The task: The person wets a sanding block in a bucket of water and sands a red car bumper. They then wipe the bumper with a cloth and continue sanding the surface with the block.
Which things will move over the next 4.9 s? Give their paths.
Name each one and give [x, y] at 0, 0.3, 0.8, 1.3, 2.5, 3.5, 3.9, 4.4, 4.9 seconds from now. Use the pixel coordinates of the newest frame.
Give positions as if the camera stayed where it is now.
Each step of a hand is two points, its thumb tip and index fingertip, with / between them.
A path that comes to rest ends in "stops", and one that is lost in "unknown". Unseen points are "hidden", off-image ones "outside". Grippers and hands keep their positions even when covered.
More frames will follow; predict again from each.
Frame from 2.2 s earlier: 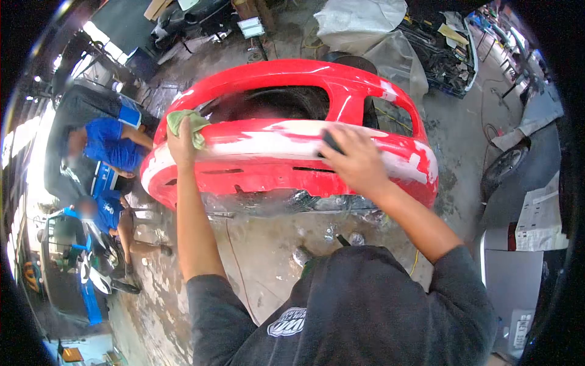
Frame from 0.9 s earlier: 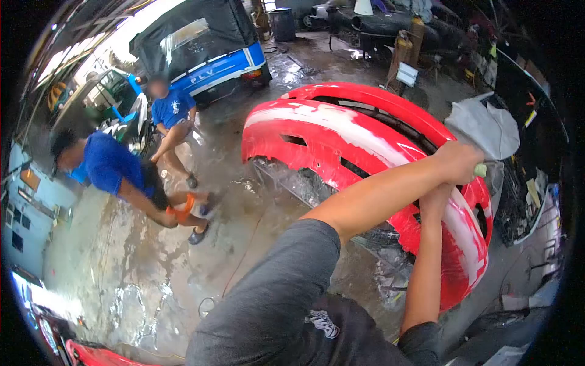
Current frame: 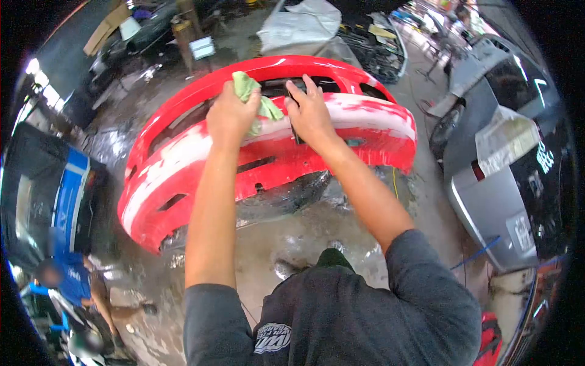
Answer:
black sanding block: [293, 112] [309, 93] [333, 100] [315, 88] [337, 103] [317, 105] [297, 96] [281, 86] [323, 100]
left hand: [259, 91]/[235, 90] [259, 90]/[234, 88] [260, 91]/[237, 86] [260, 91]/[237, 89] [258, 94]/[236, 90] [258, 95]/[238, 89] [259, 97]/[238, 90] [254, 96]/[234, 90] [242, 88]/[225, 91]
right hand: [289, 100]/[289, 86] [299, 101]/[302, 86] [333, 87]/[337, 76] [303, 93]/[307, 81] [334, 92]/[339, 81] [309, 111]/[312, 94] [291, 107]/[293, 89] [278, 99]/[282, 84] [333, 115]/[318, 110]

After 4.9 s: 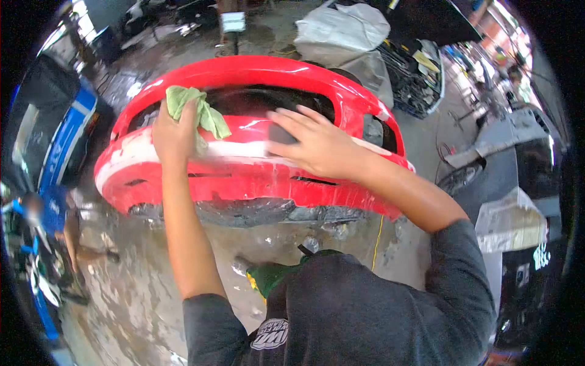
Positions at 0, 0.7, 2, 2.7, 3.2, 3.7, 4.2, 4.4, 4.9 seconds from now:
light green cloth: [195, 110] [190, 113] [366, 146] [262, 99] [220, 105] [216, 104] [219, 108] stops
black sanding block: [283, 135] [236, 137] [416, 177] [384, 148] [378, 142] [329, 136] [282, 130] [396, 155] [407, 166]
left hand: [193, 101]/[181, 97] [184, 101]/[177, 97] [367, 155]/[365, 132] [267, 100]/[247, 88] [226, 100]/[211, 94] stops
right hand: [291, 158]/[271, 147] [261, 155]/[242, 147] [418, 176]/[422, 162] [372, 159]/[378, 141] [364, 152]/[370, 137] [322, 149]/[329, 129] [278, 148]/[279, 128] [388, 154]/[391, 141] [403, 171]/[411, 159]

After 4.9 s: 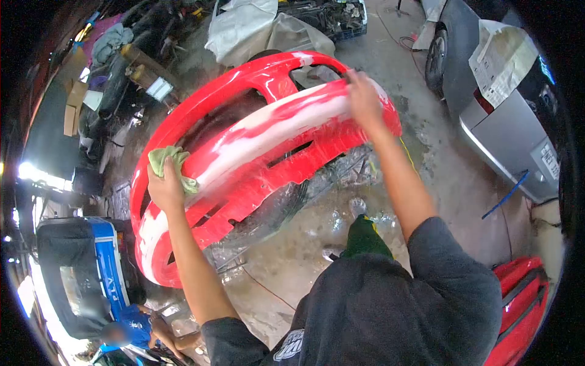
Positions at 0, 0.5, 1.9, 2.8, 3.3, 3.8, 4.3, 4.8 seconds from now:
light green cloth: [172, 165] [173, 165] [320, 89] [325, 84] stops
black sanding block: [351, 81] [329, 72] [380, 79] [352, 82] [365, 64] [368, 70] [367, 90] [363, 78]
left hand: [167, 157]/[161, 159] [169, 157]/[161, 158] [333, 84]/[321, 77] [334, 80]/[321, 74] [336, 81]/[322, 78] [338, 84]/[327, 78] [341, 77]/[312, 76] [341, 79]/[311, 83]
right hand: [350, 87]/[348, 72] [323, 79]/[317, 68] [368, 82]/[376, 75] [347, 88]/[346, 72] [359, 77]/[356, 65] [365, 81]/[363, 68] [363, 104]/[362, 89] [357, 87]/[357, 73]

